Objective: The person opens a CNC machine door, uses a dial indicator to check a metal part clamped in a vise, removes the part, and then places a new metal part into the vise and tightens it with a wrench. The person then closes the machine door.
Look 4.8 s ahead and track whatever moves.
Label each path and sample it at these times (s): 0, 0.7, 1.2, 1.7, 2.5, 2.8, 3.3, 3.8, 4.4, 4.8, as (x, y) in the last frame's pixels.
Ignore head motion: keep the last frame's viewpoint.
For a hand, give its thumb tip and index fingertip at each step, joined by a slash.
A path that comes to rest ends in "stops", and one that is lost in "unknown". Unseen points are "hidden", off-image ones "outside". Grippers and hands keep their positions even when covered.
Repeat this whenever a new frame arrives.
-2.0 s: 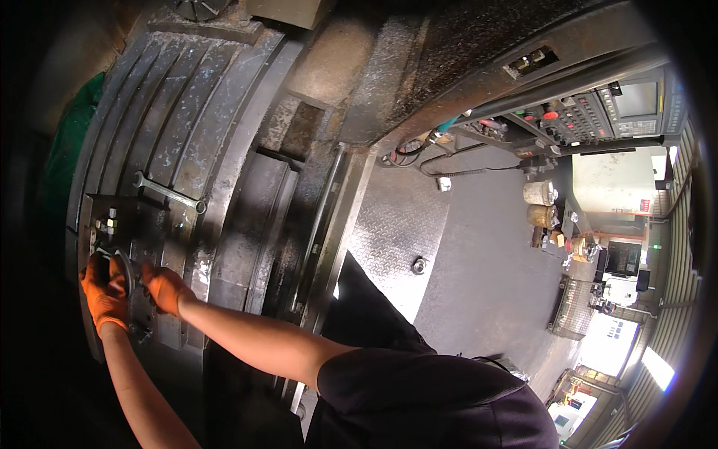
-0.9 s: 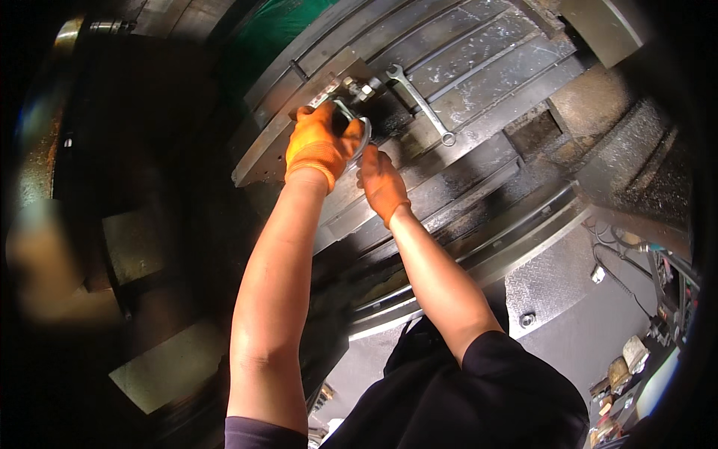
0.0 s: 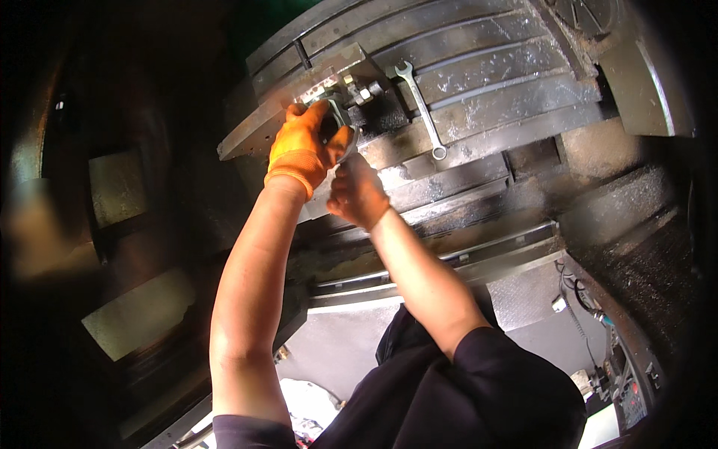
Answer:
silver combination wrench: (422, 109) (454, 93) (419, 147) (407, 166) (397, 224) (421, 218) (439, 126) (399, 136) (403, 164) (417, 135)
ring-shaped metal part: (338, 130) (336, 121) (345, 120) (350, 118) (345, 119) (346, 117) (350, 115) (348, 114) (341, 118) (342, 117)
left hand: (342, 136)/(329, 111) (345, 134)/(330, 120) (350, 129)/(334, 120) (356, 128)/(339, 119) (353, 129)/(333, 113) (354, 129)/(336, 119) (353, 126)/(340, 120) (349, 124)/(337, 115) (345, 130)/(330, 121) (347, 129)/(332, 121)
right hand: (353, 153)/(337, 169) (446, 111)/(450, 102) (435, 193)/(421, 169) (394, 165)/(400, 166) (376, 180)/(360, 189) (405, 220)/(404, 212) (432, 148)/(422, 129) (391, 172)/(378, 152) (396, 163)/(402, 160) (416, 174)/(404, 150)

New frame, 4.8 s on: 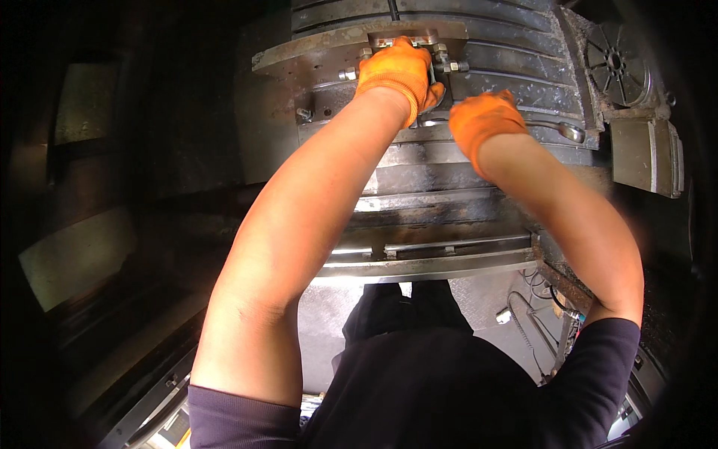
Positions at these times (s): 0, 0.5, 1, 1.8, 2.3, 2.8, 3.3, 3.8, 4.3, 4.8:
silver combination wrench: (499, 121) (481, 130) (478, 130) (460, 130) (455, 132) (487, 120) (473, 105) (456, 117) stops
ring-shaped metal part: (432, 76) (431, 71) (448, 78) (441, 73) (429, 73) (439, 72) (443, 64) (421, 71) (412, 78) (404, 84)
left hand: (435, 89)/(417, 75) (437, 91)/(420, 75) (438, 94)/(421, 69) (428, 97)/(414, 65) (419, 101)/(405, 66) (428, 96)/(411, 70) (441, 93)/(424, 74) (447, 84)/(427, 65) (353, 70)/(364, 67) (349, 60)/(359, 67)
right hand: (480, 154)/(471, 129) (450, 153)/(439, 120) (445, 135)/(459, 134) (457, 132)/(463, 128) (451, 136)/(455, 131) (488, 128)/(492, 125) (469, 83)/(481, 72) (439, 76)/(465, 59) unknown

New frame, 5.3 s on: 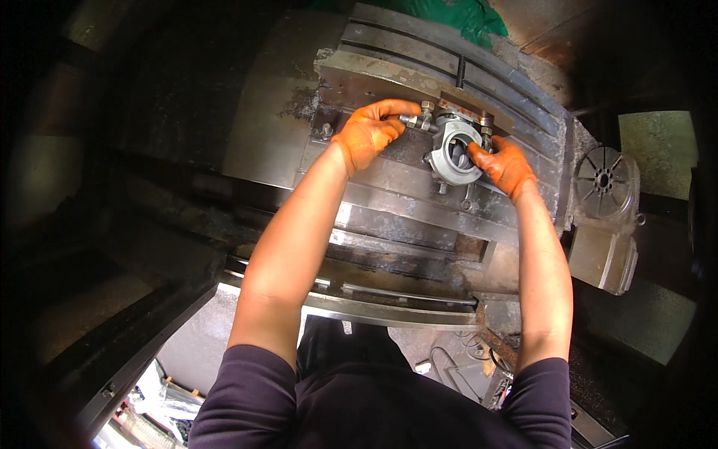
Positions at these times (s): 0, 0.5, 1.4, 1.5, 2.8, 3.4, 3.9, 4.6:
silver combination wrench: (468, 192) (468, 192) (468, 192) (468, 192) (525, 338) (565, 429) (562, 437) outside
sliding machine door with handle: hidden hidden hidden hidden (45, 203) (38, 284) hidden (53, 352)
sliding machine door with handle: (579, 398) (579, 398) (579, 398) (579, 398) (579, 398) (582, 414) (588, 401) (579, 424)
left hand: (405, 115)/(412, 108) (409, 106)/(406, 116) (410, 109)/(410, 128) (412, 110)/(413, 129) (120, 343)/(118, 323) (124, 324)/(124, 313) (246, 401)/(244, 396) (326, 425)/(319, 415)
right hand: (469, 148)/(494, 138) (470, 148)/(494, 138) (468, 153)/(487, 147) (469, 153)/(490, 146) (517, 333)/(524, 325) (566, 419)/(573, 409) (549, 420)/(552, 415) outside

